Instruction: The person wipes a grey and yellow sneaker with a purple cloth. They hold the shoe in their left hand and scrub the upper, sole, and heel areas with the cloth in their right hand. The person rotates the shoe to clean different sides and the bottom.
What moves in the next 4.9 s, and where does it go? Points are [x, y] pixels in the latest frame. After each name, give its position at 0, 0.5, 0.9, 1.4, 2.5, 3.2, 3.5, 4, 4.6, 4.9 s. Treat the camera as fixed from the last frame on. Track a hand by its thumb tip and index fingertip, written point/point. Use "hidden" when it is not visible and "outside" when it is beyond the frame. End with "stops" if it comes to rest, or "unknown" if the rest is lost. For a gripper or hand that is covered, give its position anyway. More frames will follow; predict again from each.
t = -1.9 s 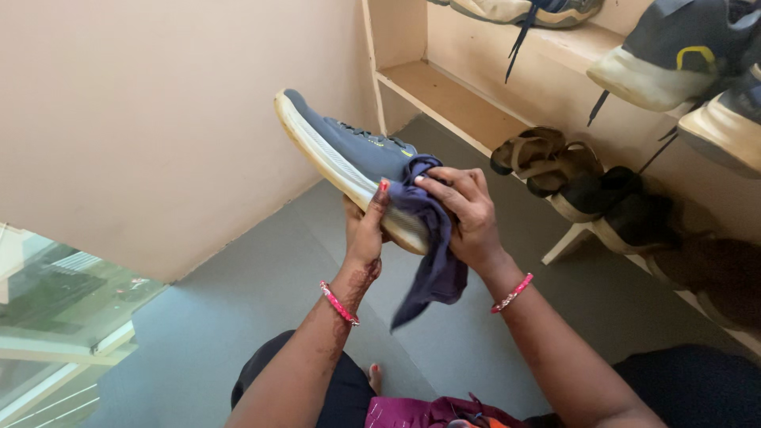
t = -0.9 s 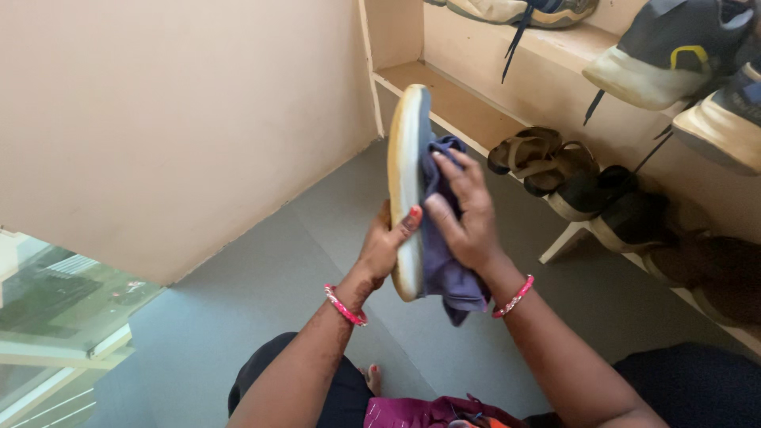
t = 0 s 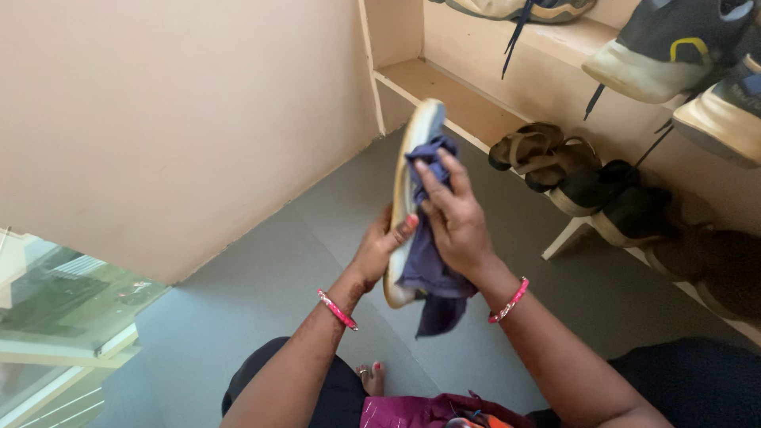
grey and yellow sneaker: [408, 200] [436, 220] [411, 211] [383, 168] [423, 218] [379, 179] [385, 171] [363, 168] [368, 178] [373, 177]
purple cloth: [430, 240] [465, 236] [433, 240] [393, 237] [459, 233] [397, 263] [410, 244] [384, 220] [396, 251] [411, 228]
left hand: [411, 220]/[410, 200] [429, 254]/[435, 240] [401, 225]/[410, 220] [351, 186]/[378, 188] [412, 228]/[421, 229] [355, 181]/[381, 189] [363, 186]/[385, 187] [337, 177]/[352, 170] [337, 175]/[362, 168] [360, 187]/[380, 183]
right hand: [426, 200]/[419, 164] [481, 159]/[498, 120] [429, 194]/[428, 157] [390, 245]/[373, 226] [456, 174]/[458, 138] [397, 264]/[375, 250] [395, 238]/[384, 207] [396, 245]/[370, 226] [400, 250]/[393, 229] [409, 226]/[395, 200]

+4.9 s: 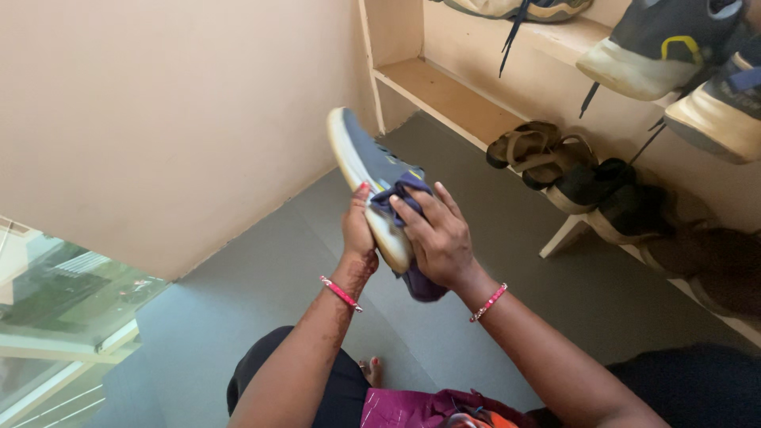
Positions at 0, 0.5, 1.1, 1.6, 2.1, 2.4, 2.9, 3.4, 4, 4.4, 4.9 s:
grey and yellow sneaker: [373, 176] [368, 174] [373, 173] [377, 176] [386, 192] [388, 192] [378, 170] [384, 175] [379, 183] [386, 194] [377, 167]
purple cloth: [410, 226] [399, 220] [410, 228] [406, 225] [427, 247] [435, 250] [396, 215] [420, 245] [410, 230] [441, 242] [395, 213]
left hand: [360, 185]/[380, 182] [351, 183]/[375, 179] [370, 185]/[385, 184] [361, 179]/[382, 181] [359, 178]/[383, 184] [358, 177]/[386, 178] [358, 188]/[376, 187] [382, 195]/[387, 187] [354, 181]/[384, 176] [360, 184]/[387, 183] [368, 190]/[376, 180]
right hand: [408, 225]/[394, 199] [401, 233]/[392, 209] [412, 221]/[397, 195] [393, 246]/[395, 215] [428, 215]/[431, 203] [456, 192]/[447, 194] [393, 229]/[388, 200] [414, 208]/[411, 171] [414, 244]/[410, 226] [462, 187]/[451, 202] [392, 236]/[387, 202]

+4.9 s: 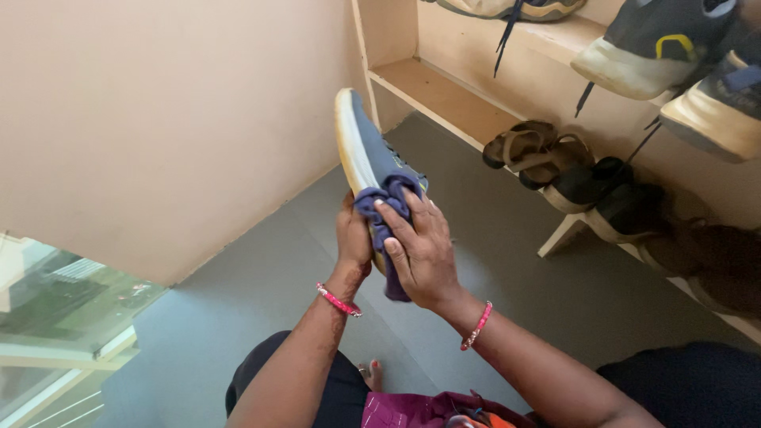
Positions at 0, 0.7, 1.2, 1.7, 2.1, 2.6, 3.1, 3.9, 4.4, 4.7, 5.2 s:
grey and yellow sneaker: [372, 170] [413, 191] [410, 197] [427, 204] [410, 196] [426, 218] [414, 214] [448, 240] [412, 236] [390, 224] [411, 231]
purple cloth: [390, 216] [454, 255] [418, 190] [467, 243] [399, 198] [452, 213] [433, 172] [503, 219] [449, 201] [392, 207] [450, 208]
left hand: [363, 193]/[372, 183] [401, 218]/[396, 187] [397, 218]/[403, 193] [401, 227]/[416, 207] [385, 211]/[401, 198] [407, 233]/[427, 222] [403, 231]/[420, 220] [416, 262]/[437, 253] [390, 200]/[397, 191] [353, 184]/[370, 175] [359, 185]/[402, 185]
right hand: [387, 239]/[383, 205] [452, 179]/[457, 167] [408, 218]/[425, 169] [457, 176]/[466, 143] [397, 231]/[391, 182] [442, 181]/[454, 132] [417, 204]/[431, 150] [484, 174]/[491, 140] [424, 195]/[456, 145] [395, 236]/[376, 197] [432, 204]/[446, 146]

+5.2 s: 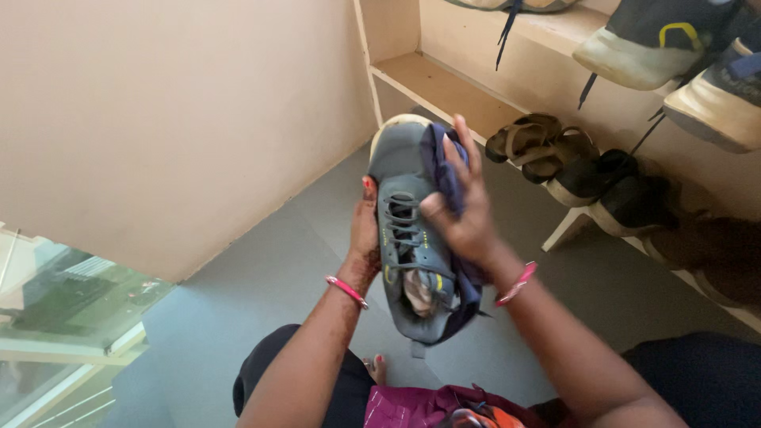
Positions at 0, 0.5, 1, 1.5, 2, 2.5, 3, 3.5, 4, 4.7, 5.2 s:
grey and yellow sneaker: [411, 226] [363, 194] [388, 219] [336, 190] [355, 185] [340, 183] [384, 180] [395, 165] [449, 165] [347, 162] [352, 173]
purple cloth: [449, 202] [389, 221] [417, 219] [382, 233] [387, 223] [399, 217] [433, 264] [442, 274] [449, 267] [466, 197] [529, 163]
left hand: [359, 181]/[403, 180] [311, 179]/[351, 168] [340, 179]/[376, 169] [280, 173]/[315, 154] [306, 174]/[340, 161] [285, 180]/[313, 162] [366, 179]/[388, 174] [418, 200]/[356, 154] [440, 234]/[398, 158] [346, 194]/[333, 171] [341, 181]/[356, 173]
right hand: [432, 198]/[445, 140] [373, 260]/[352, 235] [393, 247]/[404, 168] [368, 269]/[347, 250] [376, 275]/[372, 203] [372, 296]/[389, 225] [442, 215]/[440, 199] [469, 183]/[445, 183] [446, 201]/[436, 202] [479, 160]/[493, 168] [547, 146]/[557, 127]

